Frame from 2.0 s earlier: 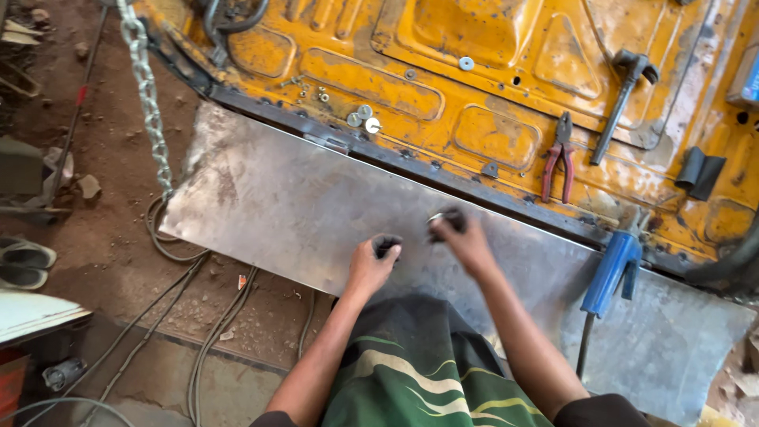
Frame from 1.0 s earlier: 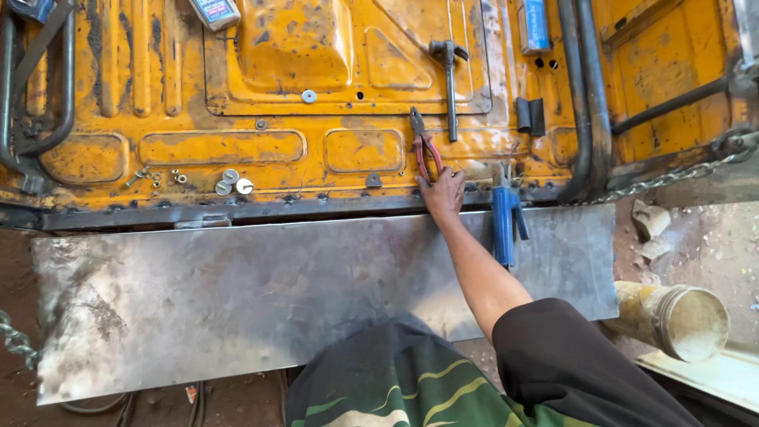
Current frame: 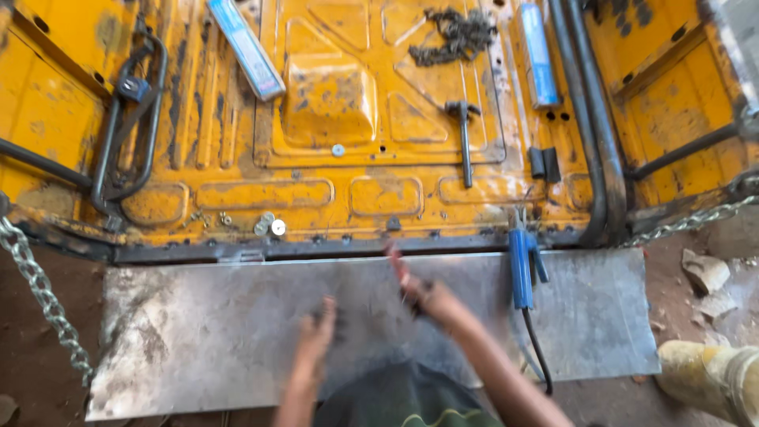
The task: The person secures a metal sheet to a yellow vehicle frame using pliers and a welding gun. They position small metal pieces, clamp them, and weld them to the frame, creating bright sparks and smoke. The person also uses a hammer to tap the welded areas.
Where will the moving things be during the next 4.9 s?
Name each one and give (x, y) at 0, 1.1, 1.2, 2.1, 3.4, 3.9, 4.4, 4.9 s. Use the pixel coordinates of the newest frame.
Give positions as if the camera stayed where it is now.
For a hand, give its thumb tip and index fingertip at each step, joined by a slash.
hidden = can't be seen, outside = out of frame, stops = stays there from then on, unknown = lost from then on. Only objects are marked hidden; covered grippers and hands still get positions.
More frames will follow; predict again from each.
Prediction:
red-handled pliers: (401, 272) (423, 330) (424, 331) (421, 263) (417, 272) stops
blue welding electrode holder: (522, 262) (522, 262) (522, 262) (536, 251) (455, 285) stops
small bolt with washer: hidden (443, 299) (443, 296) (425, 239) (415, 241) stops
left hand: (331, 295)/(343, 310) (417, 374)/(425, 326) (414, 375)/(420, 327) (418, 268)/(422, 295) (405, 259)/(422, 269) stops
right hand: (406, 280)/(406, 296) (443, 308)/(443, 290) (442, 306)/(444, 288) (519, 284)/(547, 268) (444, 328)/(471, 283) (444, 328)/(470, 282) stops

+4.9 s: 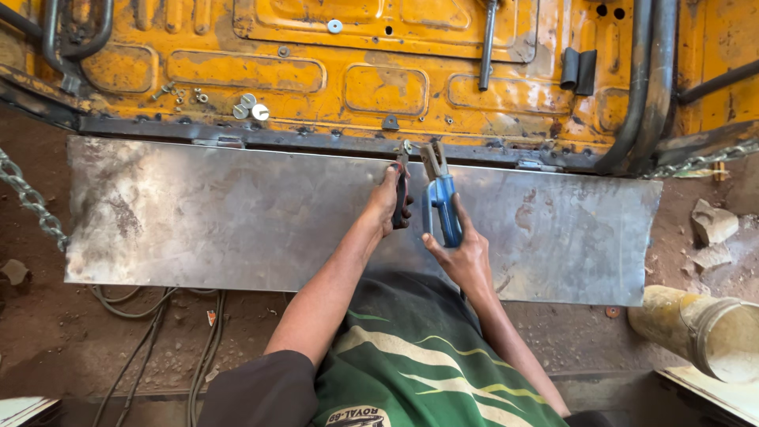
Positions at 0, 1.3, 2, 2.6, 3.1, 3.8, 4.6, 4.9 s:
blue welding electrode holder: (441, 196) (437, 197) (442, 194) (438, 197) (441, 202) (502, 208) (447, 204) (447, 202)
small bolt with washer: (406, 147) (404, 148) (404, 147) (404, 149) (401, 156) (406, 171) (409, 155) (412, 154)
left hand: (390, 166)/(408, 182) (390, 169)/(406, 186) (389, 167)/(406, 184) (394, 168)/(407, 195) (392, 173)/(407, 192) (400, 186)/(413, 201) (401, 170)/(418, 201) (402, 171)/(418, 202)
right hand: (424, 238)/(461, 194) (422, 244)/(456, 199) (425, 239)/(460, 194) (421, 239)/(456, 194) (423, 243)/(459, 198) (474, 226)/(481, 218) (428, 245)/(463, 206) (431, 246)/(465, 208)

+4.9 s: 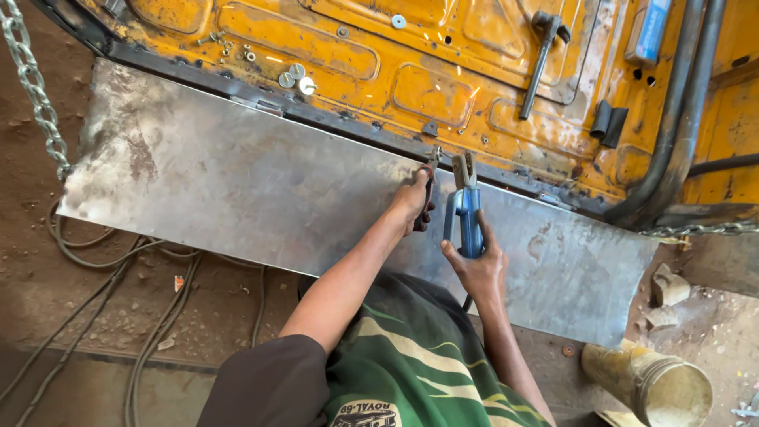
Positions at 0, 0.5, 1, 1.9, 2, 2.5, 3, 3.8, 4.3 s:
left hand: (424, 167)/(431, 200) (427, 168)/(433, 193) (423, 168)/(432, 194) (424, 170)/(434, 191) (423, 170)/(432, 184) (422, 170)/(432, 187) (421, 167)/(438, 187) (423, 174)/(430, 192) (432, 173)/(443, 186)

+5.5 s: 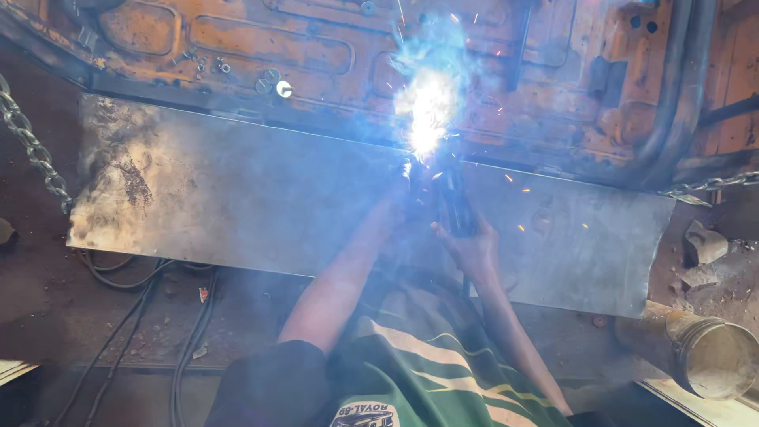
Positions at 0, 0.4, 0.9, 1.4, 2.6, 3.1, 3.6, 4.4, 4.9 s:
blue welding electrode holder: (452, 190) (484, 187) (500, 184) (469, 183) (461, 183) (457, 184) (455, 183) (473, 178) (471, 179)
left hand: (413, 159)/(434, 168) (406, 164)/(426, 178) (415, 204)/(384, 177) (406, 204)/(386, 168) (406, 200)/(385, 163) (408, 200)/(388, 162) (406, 202)/(388, 163) (393, 200)/(392, 161) (397, 202)/(392, 161)
right hand: (432, 225)/(465, 189) (464, 220)/(498, 191) (486, 218)/(520, 186) (462, 211)/(484, 188) (447, 219)/(477, 189) (438, 223)/(475, 189) (436, 224)/(472, 187) (459, 214)/(490, 188) (457, 212)/(486, 185)

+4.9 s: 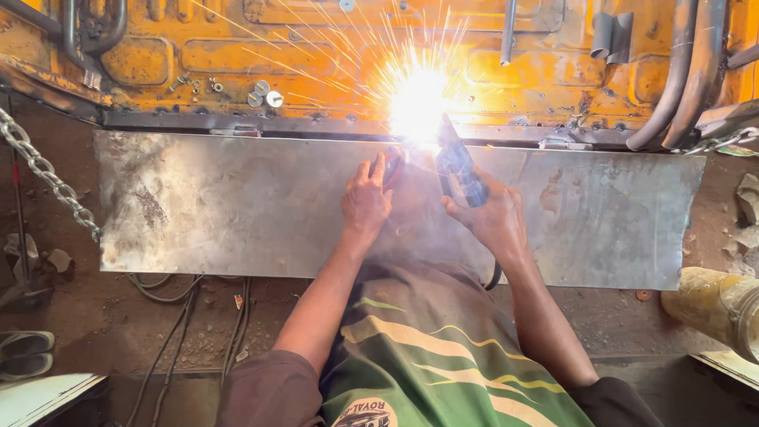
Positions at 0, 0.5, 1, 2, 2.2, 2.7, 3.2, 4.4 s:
red-handled pliers: (395, 163) (397, 161) (396, 164) (402, 162) (388, 150) (329, 58) (312, 37) (277, 59)
blue welding electrode holder: (457, 165) (454, 164) (458, 165) (527, 221) (526, 221) (547, 164) (552, 151) (536, 145)
small bolt with washer: (421, 132) (419, 130) (423, 132) (430, 136) (408, 111) (342, 33) (354, 33) (354, 33)
left hand: (390, 196)/(379, 155) (390, 196)/(380, 156) (390, 195)/(379, 154) (397, 194)/(390, 182) (396, 175)/(393, 168) (328, 93)/(323, 84) (315, 80)/(309, 69) (281, 94)/(274, 91)
right hand: (444, 201)/(475, 169) (440, 203)/(474, 168) (443, 200)/(467, 177) (536, 243)/(529, 211) (534, 243)/(530, 210) (522, 204)/(570, 169) (558, 156)/(558, 155) (519, 172)/(557, 153)

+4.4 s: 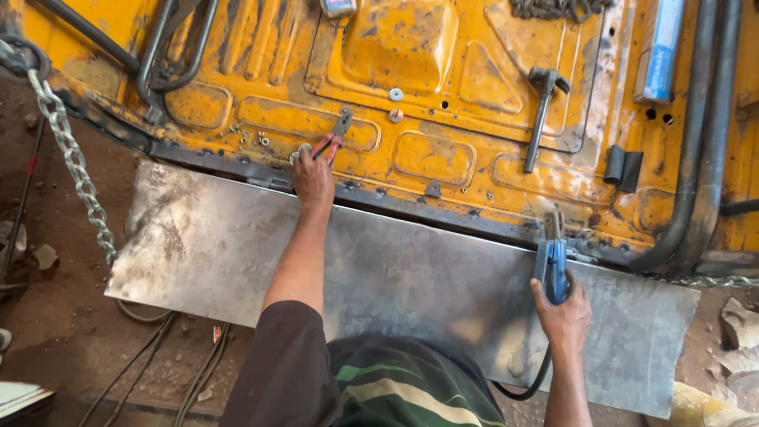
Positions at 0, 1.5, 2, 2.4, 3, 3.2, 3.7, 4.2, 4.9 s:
red-handled pliers: (333, 136) (439, 291) (455, 310) (465, 310) (468, 305) (469, 304) (464, 274) (464, 265) (468, 275)
blue welding electrode holder: (553, 260) (570, 300) (570, 300) (570, 300) (570, 300) (570, 300) (568, 288) (540, 304) (510, 300)
small bolt with washer: hidden (479, 261) (491, 276) (489, 275) (487, 271) (485, 267) (467, 242) (461, 235) hidden
left hand: (329, 165)/(323, 162) (436, 322)/(436, 312) (440, 344)/(443, 338) (443, 345)/(449, 339) (449, 343)/(460, 329) (450, 341)/(461, 327) (456, 301)/(456, 301) (470, 269)/(455, 278) (476, 270)/(467, 278)
right hand: (534, 281)/(570, 270) (472, 297)/(476, 286) (492, 306)/(497, 297) (496, 301)/(508, 293) (512, 295)/(517, 286) (509, 289)/(510, 282) (523, 292)/(581, 277) (526, 315)/(550, 297) (490, 318)/(517, 297)

